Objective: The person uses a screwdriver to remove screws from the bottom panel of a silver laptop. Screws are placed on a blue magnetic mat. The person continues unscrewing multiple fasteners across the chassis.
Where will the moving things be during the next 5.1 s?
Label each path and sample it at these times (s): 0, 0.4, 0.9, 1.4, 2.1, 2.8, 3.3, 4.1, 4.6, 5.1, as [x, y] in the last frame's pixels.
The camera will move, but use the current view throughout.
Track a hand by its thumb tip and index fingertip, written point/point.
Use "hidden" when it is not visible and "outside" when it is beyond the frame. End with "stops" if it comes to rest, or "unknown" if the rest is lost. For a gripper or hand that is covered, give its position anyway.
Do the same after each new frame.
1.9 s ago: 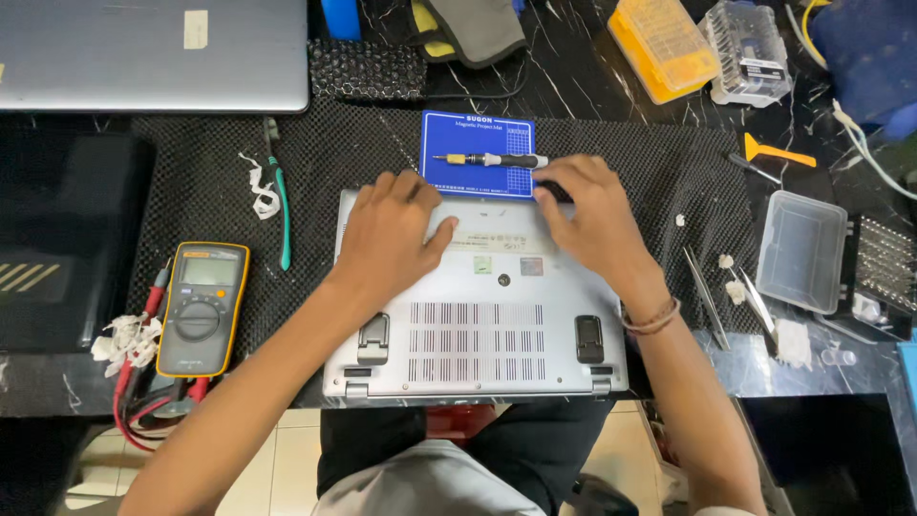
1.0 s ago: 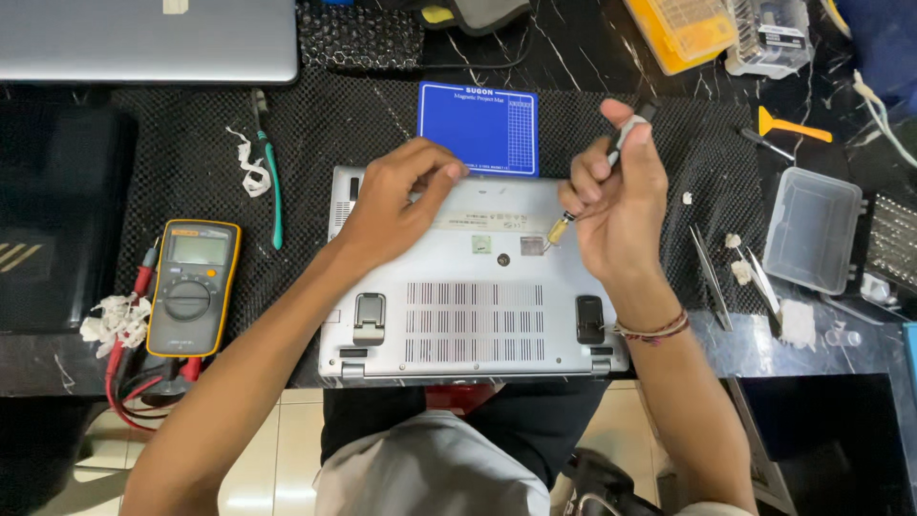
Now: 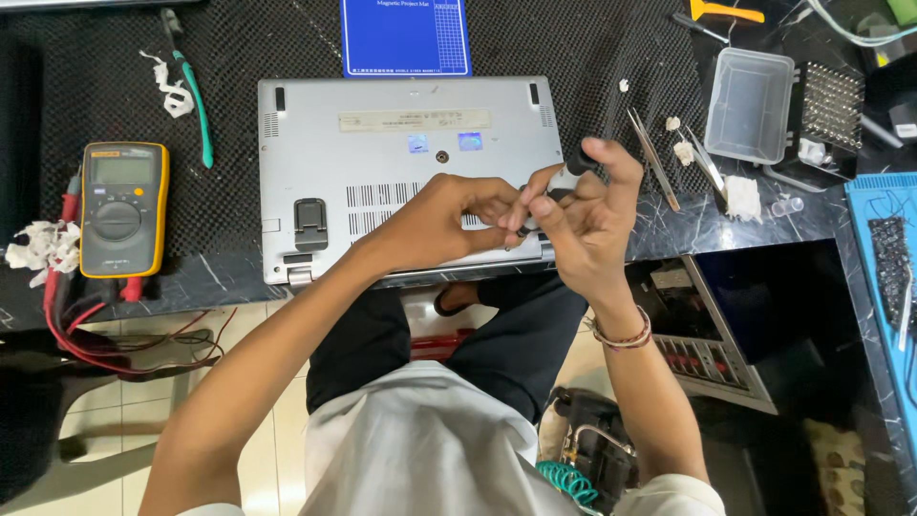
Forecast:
black and gray precision screwdriver: [553, 192] [546, 205] [530, 219] [536, 207] [541, 203] [544, 210] [548, 208] [541, 208] [545, 205] [583, 184]
left hand: [514, 240]/[526, 219] [513, 244]/[521, 227] [519, 263]/[518, 223] [493, 247]/[526, 202] [498, 249]/[525, 196] [500, 250]/[528, 199] [496, 251]/[527, 200] stops
right hand: [538, 199]/[592, 136] [527, 216]/[569, 162] [543, 229]/[549, 199] [531, 217]/[563, 161] [533, 227]/[577, 146] [590, 214]/[583, 165] [589, 208]/[591, 150] [581, 203]/[575, 155] [583, 205]/[589, 141] [607, 178]/[659, 121]

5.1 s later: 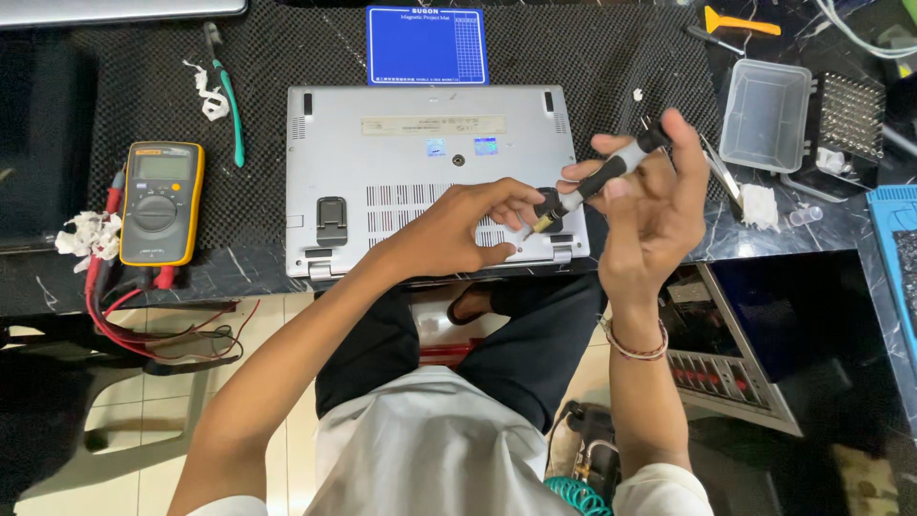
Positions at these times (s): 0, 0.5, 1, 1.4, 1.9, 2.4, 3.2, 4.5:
black and gray precision screwdriver: [596, 181] [610, 143] [584, 47] outside outside outside outside [651, 172]
tiny laptop screw: hidden [516, 202] [493, 125] hidden hidden hidden hidden [497, 59]
left hand: [508, 251]/[540, 205] [516, 216]/[518, 195] [490, 137]/[496, 135] [462, 65]/[480, 59] [451, 65]/[450, 70] [450, 62]/[453, 67] [466, 66]/[480, 65] [598, 238]/[587, 233]
right hand: [620, 176]/[671, 119] [634, 136]/[700, 79] [605, 24]/outside outside outside outside outside [663, 175]/[693, 130]

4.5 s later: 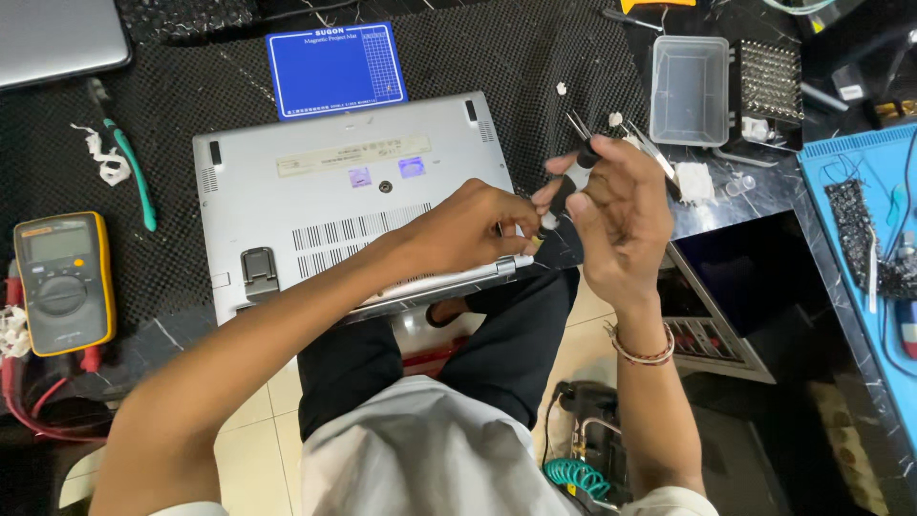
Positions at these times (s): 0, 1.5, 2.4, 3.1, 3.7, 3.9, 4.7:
black and gray precision screwdriver: [563, 193] [559, 223] [558, 220] [556, 213] [555, 214] [553, 212] [568, 195]
left hand: [535, 251]/[524, 248] [527, 263]/[523, 253] [514, 254]/[534, 221] stops
right hand: [576, 194]/[595, 147] [554, 229]/[589, 196] [554, 221]/[593, 185] [561, 217]/[593, 168] [551, 214]/[597, 170] [570, 210]/[585, 161] [580, 190]/[619, 141]

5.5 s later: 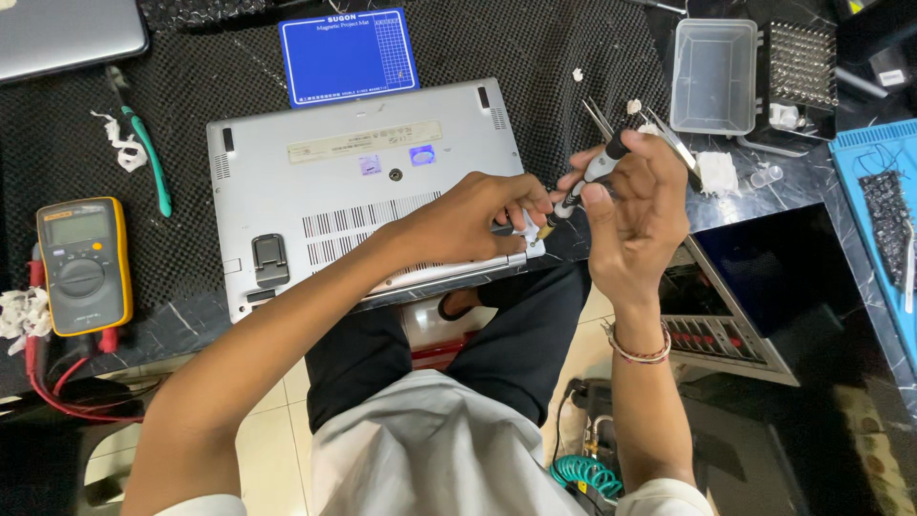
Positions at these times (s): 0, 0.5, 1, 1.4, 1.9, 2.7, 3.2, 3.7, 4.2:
black and gray precision screwdriver: [580, 188] [577, 203] [563, 199] [577, 184] [604, 165] [538, 79] outside outside outside
tiny laptop screw: hidden hidden hidden hidden [533, 221] [478, 166] hidden hidden hidden
left hand: [521, 247]/[544, 216] [521, 248]/[546, 216] [523, 248]/[542, 215] [522, 249]/[541, 216] [529, 231]/[536, 213] [473, 168]/[471, 171] [388, 65]/[405, 53] [396, 60]/[412, 54] [392, 74]/[413, 58]
right hand: [596, 178]/[633, 130] [568, 200]/[624, 157] [576, 196]/[602, 146] [586, 182]/[640, 119] [606, 166]/[686, 111] [538, 84]/[607, 6] outside outside outside

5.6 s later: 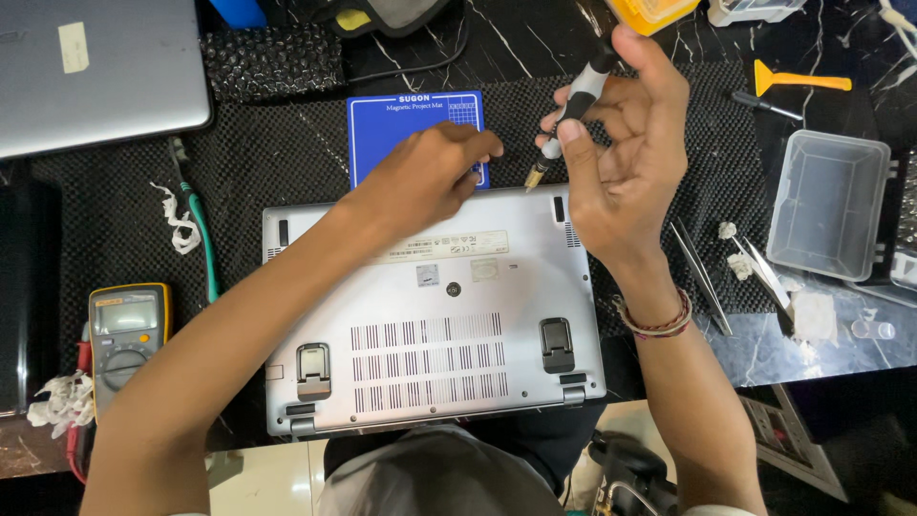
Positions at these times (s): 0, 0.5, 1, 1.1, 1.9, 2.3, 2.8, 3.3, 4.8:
black and gray precision screwdriver: [572, 116] [571, 118] [573, 117] [574, 117] [569, 123] [569, 127] [544, 194] [500, 258] [350, 412]
left hand: [467, 177]/[495, 156] [461, 167]/[482, 151] [469, 169]/[488, 152] [470, 169]/[489, 151] [461, 162]/[473, 160] [470, 158]/[472, 151] [450, 222]/[463, 235] [403, 288]/[427, 291] [290, 398]/[328, 393]
right hand: [565, 116]/[623, 42] [567, 118]/[625, 42] [568, 117]/[629, 40] [570, 117]/[629, 41] [563, 125]/[622, 49] [562, 129]/[627, 48] [532, 183]/[602, 120] [493, 251]/[542, 197] [357, 413]/[377, 372]

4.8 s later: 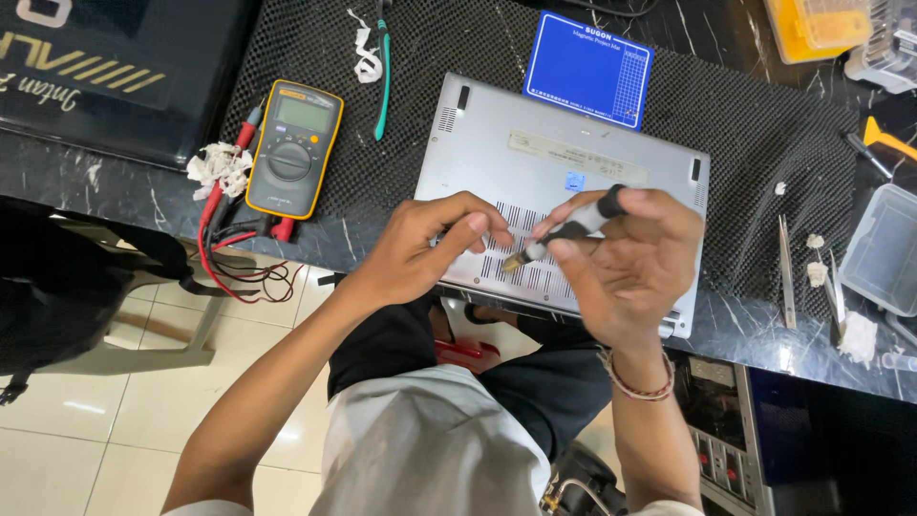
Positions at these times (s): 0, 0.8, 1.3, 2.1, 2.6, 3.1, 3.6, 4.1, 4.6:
black and gray precision screwdriver: [563, 232] [511, 269] [508, 268] [512, 258] [513, 257] [505, 254] [513, 254] [545, 236] [626, 206]
tiny laptop screw: hidden hidden hidden hidden hidden hidden hidden [478, 279] [511, 252]
left hand: [482, 218]/[506, 230] [464, 213]/[490, 232] [470, 214]/[492, 234] [494, 289]/[495, 257] [487, 283]/[474, 254] [501, 298]/[478, 252] [496, 295]/[484, 233] [480, 254]/[477, 217] [513, 263]/[500, 247]
right hand: [557, 240]/[629, 191] [509, 284]/[531, 260] [509, 284]/[527, 265] [529, 262]/[538, 233] [522, 266]/[531, 231] [521, 255]/[525, 220] [533, 247]/[535, 227] [551, 241]/[607, 183] [631, 211]/[721, 168]

